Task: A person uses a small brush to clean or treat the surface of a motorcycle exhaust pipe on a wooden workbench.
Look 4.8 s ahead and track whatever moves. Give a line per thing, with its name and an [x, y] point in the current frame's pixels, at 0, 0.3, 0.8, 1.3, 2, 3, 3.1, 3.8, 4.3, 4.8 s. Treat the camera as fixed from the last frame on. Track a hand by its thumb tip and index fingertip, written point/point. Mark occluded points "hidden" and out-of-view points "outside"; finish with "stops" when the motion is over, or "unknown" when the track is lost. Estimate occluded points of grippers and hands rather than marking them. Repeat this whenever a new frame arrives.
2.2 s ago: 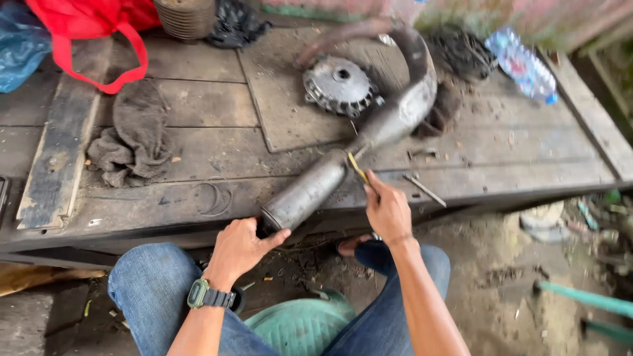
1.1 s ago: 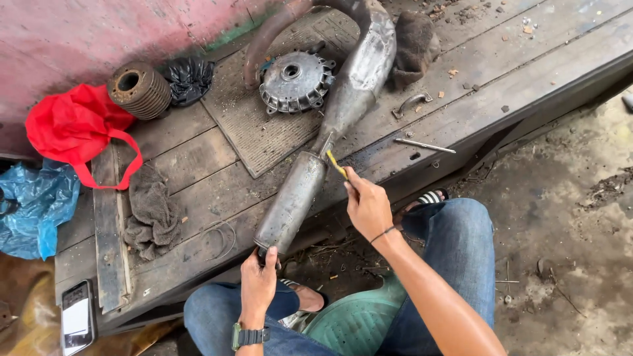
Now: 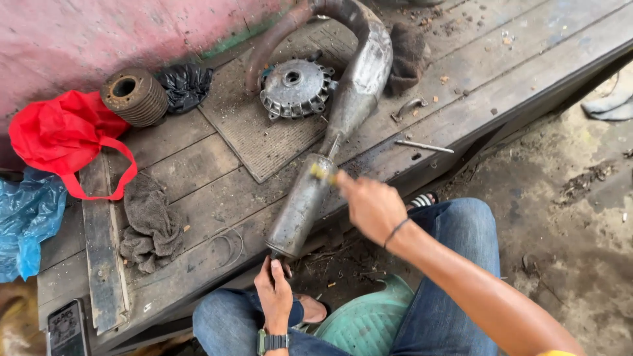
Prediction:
small yellow-handled wire brush: [331, 178] [306, 194] [297, 162] [283, 184] hidden [312, 201] [299, 242] [324, 206] [340, 195] [326, 218]
right hand: [350, 189]/[342, 185] [343, 205]/[317, 194] [315, 169]/[326, 162] [298, 182]/[309, 188] [283, 197]/[295, 198] [341, 210]/[329, 206] [324, 248]/[309, 232] [340, 212]/[335, 214] [348, 195]/[352, 198] [333, 221]/[337, 237]

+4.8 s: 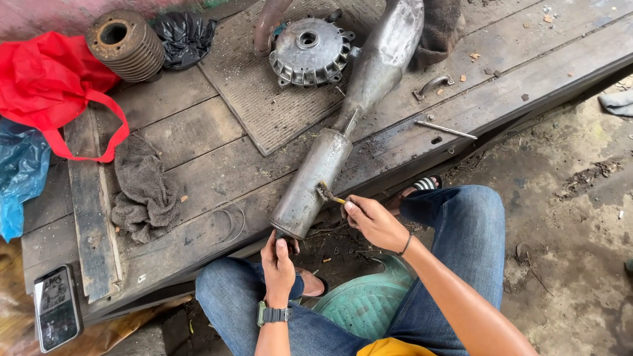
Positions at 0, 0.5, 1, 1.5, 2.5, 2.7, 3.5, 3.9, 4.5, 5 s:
small yellow-handled wire brush: [338, 200] [339, 202] [345, 232] [356, 254] [360, 254] [361, 254] [366, 252] [370, 249] [385, 224] [409, 214]
left hand: [280, 239]/[294, 247] [280, 239]/[293, 248] [335, 242]/[324, 229] [343, 252]/[329, 234] [351, 256]/[346, 248] [349, 256]/[344, 246] [354, 255]/[351, 249] [360, 253]/[353, 245] [344, 257]/[355, 241] [356, 219]/[334, 190]
right hand: [345, 203]/[348, 221] [345, 205]/[339, 221] [354, 243]/[351, 259] [369, 265]/[359, 282] [374, 276]/[360, 267] [374, 276]/[361, 268] [378, 273]/[365, 265] [381, 270]/[369, 261] [396, 241]/[377, 241] [416, 230]/[396, 228]

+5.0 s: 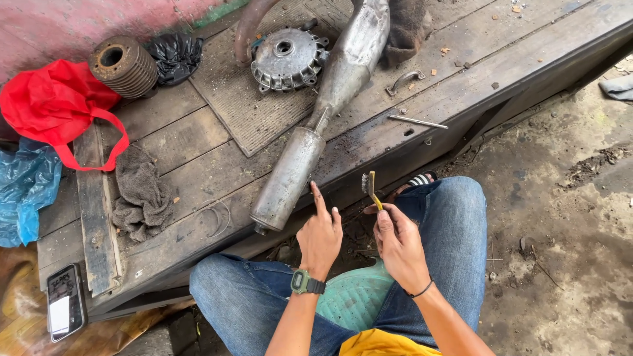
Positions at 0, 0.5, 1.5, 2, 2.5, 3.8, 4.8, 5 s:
small yellow-handled wire brush: [375, 198] [367, 198] [306, 198] [300, 211] [309, 213] [315, 192] [314, 188] [308, 184]
left hand: [334, 209]/[312, 183] [333, 222]/[315, 193] [283, 231]/[284, 230] [285, 235]/[274, 229] [269, 236]/[277, 230] [263, 227]/[276, 230] stops
right hand: [381, 213]/[364, 213] [376, 214]/[359, 215] [329, 209]/[313, 192] [307, 222]/[302, 204] [311, 230]/[311, 209] [311, 206]/[315, 185] [310, 206]/[321, 184] [313, 199]/[307, 182]

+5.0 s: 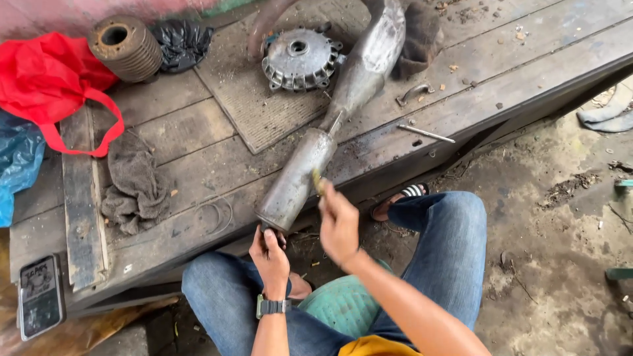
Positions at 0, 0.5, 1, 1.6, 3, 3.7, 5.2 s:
small yellow-handled wire brush: [319, 185] [299, 205] [301, 212] [317, 181] [319, 166] [312, 187] [367, 159]
left hand: [267, 230]/[280, 234] [268, 228]/[281, 238] [265, 230]/[282, 237] [265, 229]/[283, 233] [270, 228]/[284, 237] [269, 228]/[282, 236] [252, 238]/[263, 250]
right hand: [323, 201]/[319, 183] [324, 220]/[306, 197] [314, 225]/[310, 213] [312, 180]/[330, 179] [309, 168]/[328, 165] [300, 189]/[321, 184] [369, 169]/[370, 165]

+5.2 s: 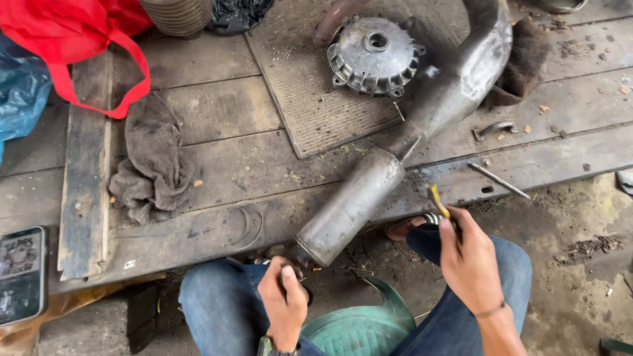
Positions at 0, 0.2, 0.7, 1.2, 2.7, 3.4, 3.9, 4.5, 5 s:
small yellow-handled wire brush: [441, 207] [455, 211] [369, 210] [378, 185] [401, 176] [404, 171] [394, 180] [403, 150] [390, 150]
left hand: [285, 268]/[292, 281] [290, 262]/[292, 262] [337, 242]/[315, 203] [355, 232]/[327, 189] [378, 217]/[340, 182] [378, 220]/[342, 185] stops
right hand: [445, 221]/[441, 214] [460, 227]/[460, 204] [395, 235]/[379, 209] [403, 216]/[388, 185] [411, 208]/[404, 181] [414, 178]/[412, 187] [398, 192]/[402, 219] [414, 147]/[428, 182] [400, 157]/[419, 185]

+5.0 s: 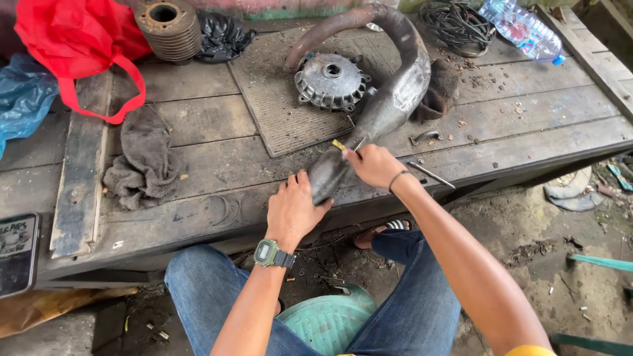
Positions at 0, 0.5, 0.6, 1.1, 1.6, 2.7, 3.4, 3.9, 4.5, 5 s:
small yellow-handled wire brush: [341, 147] [361, 155] [359, 159] [330, 161] [326, 152] [315, 148] [289, 161] [279, 172] [316, 157] [323, 166]
left hand: [333, 201]/[301, 176] [302, 227]/[277, 201] [304, 230]/[274, 203] [307, 227]/[273, 209] [306, 227]/[272, 214] [297, 244]/[267, 230] [293, 242]/[267, 246] [290, 241]/[266, 245] stops
right hand: [349, 152]/[365, 175] [377, 171]/[370, 156] [374, 169]/[366, 156] [345, 178]/[344, 181] [342, 153]/[357, 172] [330, 151]/[342, 153] [310, 161]/[318, 162] [298, 160]/[304, 169] [343, 162]/[356, 165] [332, 166]/[348, 176]

